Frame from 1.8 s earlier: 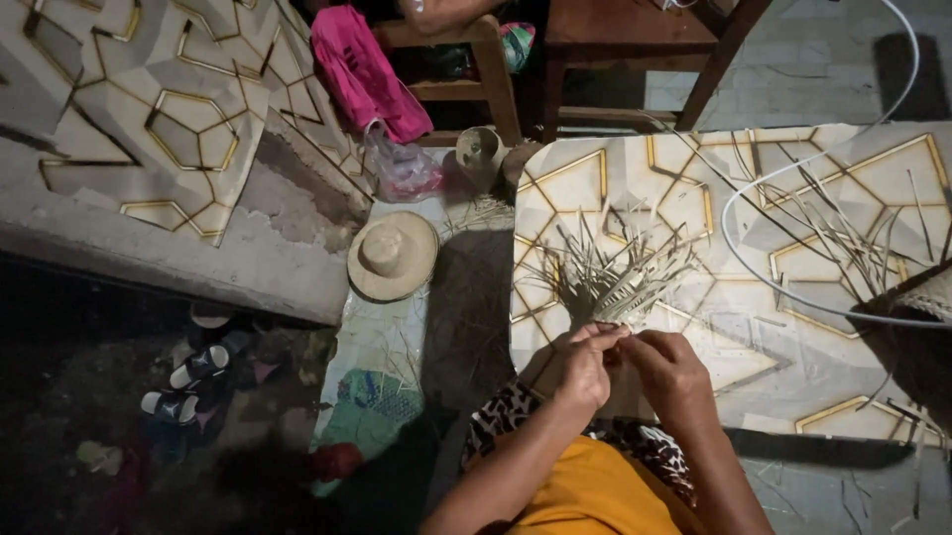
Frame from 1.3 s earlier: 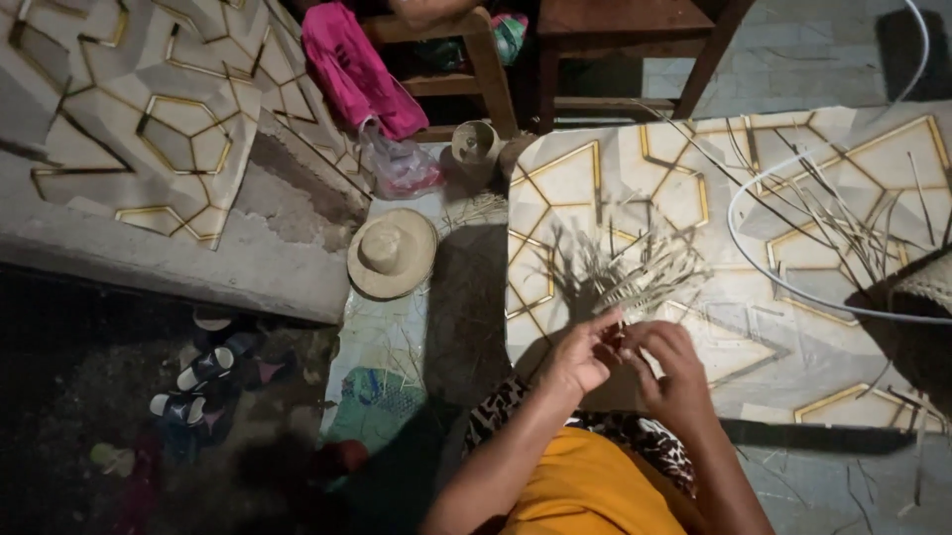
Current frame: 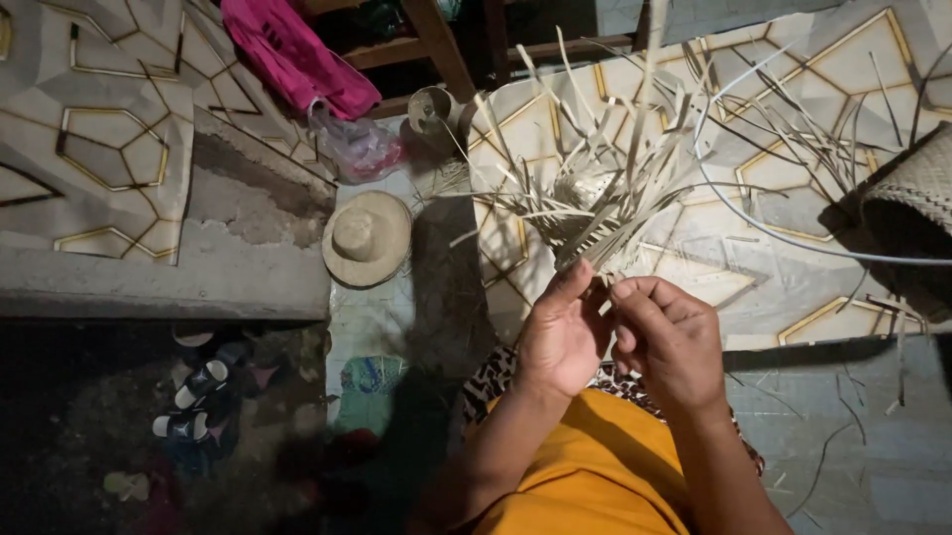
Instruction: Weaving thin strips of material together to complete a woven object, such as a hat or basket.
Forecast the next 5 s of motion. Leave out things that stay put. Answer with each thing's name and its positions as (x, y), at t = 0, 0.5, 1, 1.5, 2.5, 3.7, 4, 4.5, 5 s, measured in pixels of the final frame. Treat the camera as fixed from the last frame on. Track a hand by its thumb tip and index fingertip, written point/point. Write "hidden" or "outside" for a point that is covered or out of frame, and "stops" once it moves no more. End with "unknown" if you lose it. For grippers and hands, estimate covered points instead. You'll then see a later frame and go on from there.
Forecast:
partly woven straw piece with loose strips: (595, 213) (591, 209) (594, 215) (600, 224) (597, 229) stops
left hand: (596, 265)/(591, 276) (591, 252)/(587, 268) (587, 255)/(590, 265) (585, 274)/(587, 291) (578, 272)/(585, 286) (582, 275)/(593, 289) stops
right hand: (634, 287)/(626, 294) (635, 293)/(630, 298) (639, 287)/(629, 294) (629, 293)/(630, 300) (641, 315)/(633, 317) (619, 307)/(615, 316) stops

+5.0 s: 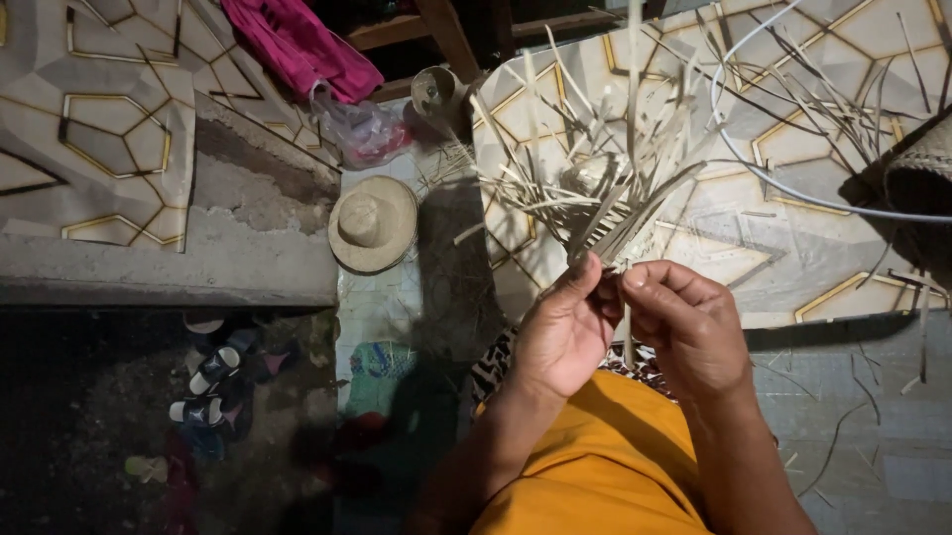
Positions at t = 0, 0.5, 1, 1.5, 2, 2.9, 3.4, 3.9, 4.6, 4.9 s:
partly woven straw piece with loose strips: (605, 208) (600, 206) (604, 207) (601, 208) (594, 208) (589, 210) (606, 211) (614, 233) (608, 218) (617, 220)
left hand: (591, 259)/(595, 265) (592, 265)/(601, 272) (610, 267)/(609, 271) (600, 267)/(604, 278) (599, 271)/(606, 283) (585, 257)/(588, 269) (605, 258)/(597, 266) (592, 279)/(589, 277) (590, 267)/(581, 272) (581, 264)/(584, 284)
right hand: (632, 278)/(629, 288) (629, 270)/(625, 277) (632, 268)/(624, 275) (630, 269)/(622, 276) (624, 273)/(616, 278) (644, 257)/(647, 252) (630, 256)/(633, 264) (847, 207)/(843, 214) (628, 292)/(623, 286) (621, 310)/(621, 309)

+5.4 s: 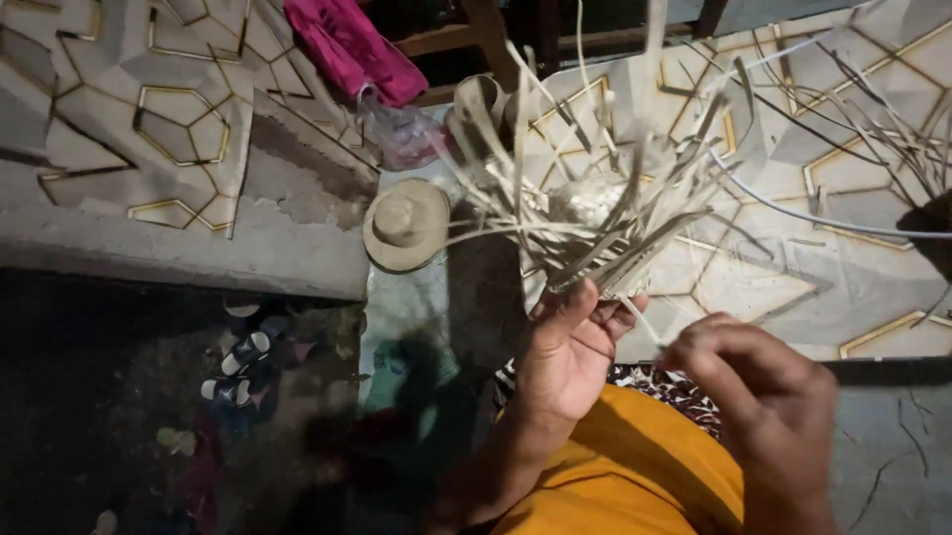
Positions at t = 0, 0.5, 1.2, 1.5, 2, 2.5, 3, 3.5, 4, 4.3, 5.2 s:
partly woven straw piece with loose strips: (598, 230) (594, 235) (587, 237) (580, 215) (596, 227) (616, 244) (624, 242) (649, 271) (660, 271) (622, 291) (603, 301)
left hand: (592, 289)/(593, 287) (587, 299)/(599, 302) (582, 304)/(600, 310) (568, 269)/(580, 273) (612, 278)/(594, 280) (622, 278)/(598, 272) (614, 278)/(612, 278) (658, 308)/(649, 309) (731, 315)/(747, 311) (743, 335)/(704, 333) (728, 311)/(727, 314)
right hand: (687, 355)/(677, 352) (641, 333)/(629, 329) (634, 325)/(622, 324) (670, 389)/(653, 392) (617, 302)/(618, 302) (610, 296)/(618, 310) (622, 338)/(628, 344) (650, 355)/(660, 328) (700, 324)/(693, 321) (742, 333)/(743, 324) (739, 307)/(734, 302)

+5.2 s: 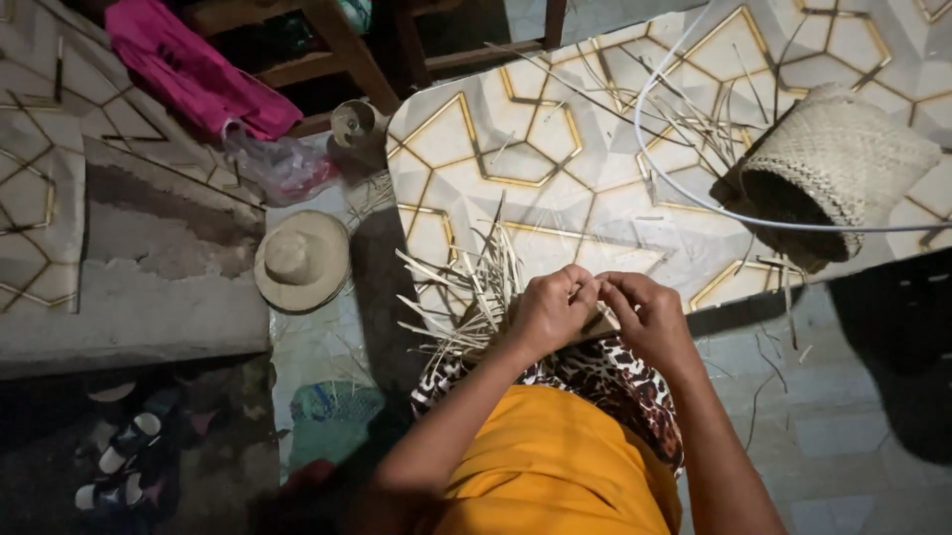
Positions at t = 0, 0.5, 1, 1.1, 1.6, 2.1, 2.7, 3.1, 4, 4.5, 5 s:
partly woven straw piece with loose strips: (488, 302) (486, 303) (480, 307) (476, 307) (473, 305) (526, 345) (567, 425) (573, 428) (559, 357) stops
left hand: (591, 290)/(591, 293) (575, 293)/(582, 300) (582, 295)/(590, 302) (571, 293)/(577, 302) (574, 288)/(579, 283) (554, 316)/(567, 322) (580, 392)/(598, 379) (592, 404)/(607, 397) (556, 332)/(565, 329) (549, 337)/(545, 341) (542, 363)/(536, 386)
right hand: (603, 284)/(598, 281) (640, 263)/(640, 261) (605, 285)/(597, 292) (638, 266)/(629, 275) (571, 309)/(568, 311) (596, 331)/(584, 336) (653, 349)/(642, 353) (665, 347)/(654, 353) (608, 361)/(604, 340) (600, 368)/(604, 355) (588, 368)/(592, 353)

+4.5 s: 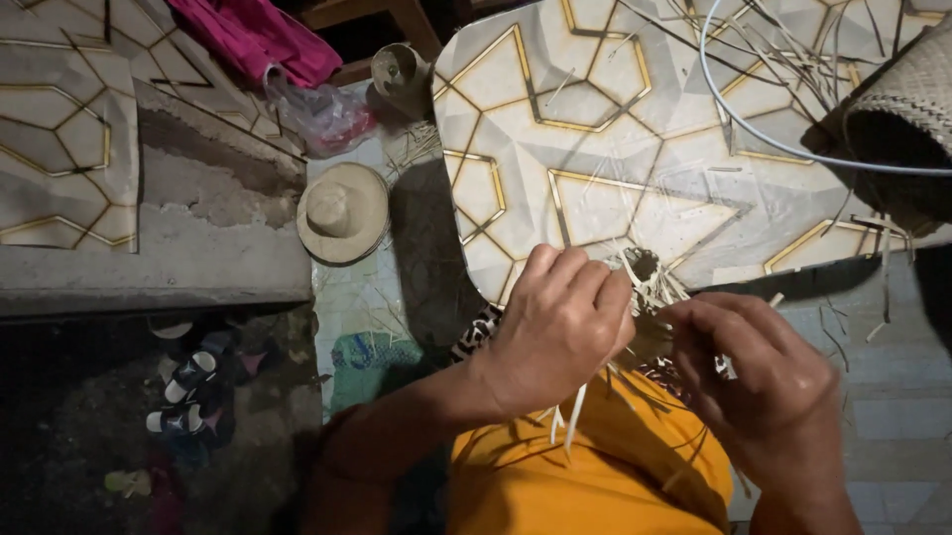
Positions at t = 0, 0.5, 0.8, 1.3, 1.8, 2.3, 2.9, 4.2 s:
partly woven straw piece with loose strips: (632, 305) (627, 308) (629, 310) (633, 313) (632, 312) (624, 317) (615, 322) (602, 337)
left hand: (619, 291)/(615, 296) (612, 319)/(603, 343) (617, 324)/(610, 338) (625, 324)/(623, 336) (640, 339)/(641, 327) (624, 300)/(620, 304) (609, 298)/(591, 312) (610, 354)/(616, 331)
right hand: (679, 328)/(687, 312) (664, 327)/(672, 311) (654, 317)/(663, 311) (663, 330)/(660, 316) (654, 345)/(663, 323) (659, 367)/(655, 329) (648, 330)/(651, 327) (642, 353)/(638, 333)

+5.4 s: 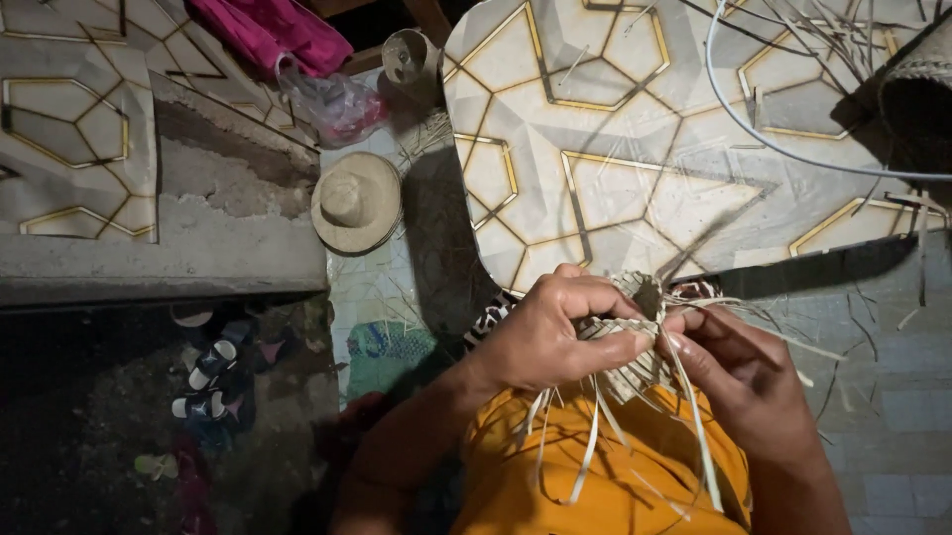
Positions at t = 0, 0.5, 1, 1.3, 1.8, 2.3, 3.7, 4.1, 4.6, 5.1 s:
partly woven straw piece with loose strips: (628, 334) (625, 336) (622, 329) (627, 336) (639, 341) (640, 344) (644, 353) (656, 332) (655, 307) (659, 307)
left hand: (646, 346)/(641, 339) (643, 335)/(641, 329) (635, 328)/(641, 318) (645, 337)/(647, 329) (655, 322)/(656, 331) (661, 321)/(655, 336) (660, 329)/(661, 346) (662, 303)/(657, 327) (656, 305)/(665, 310) (655, 315)/(663, 308)
right hand: (671, 348)/(662, 330) (668, 338)/(659, 332) (673, 343)/(663, 315) (669, 343)/(666, 321) (676, 334)/(674, 326) (669, 341)/(671, 331) (679, 349)/(685, 339) (691, 325)/(724, 310) (667, 315)/(688, 296) (663, 325)/(685, 314)

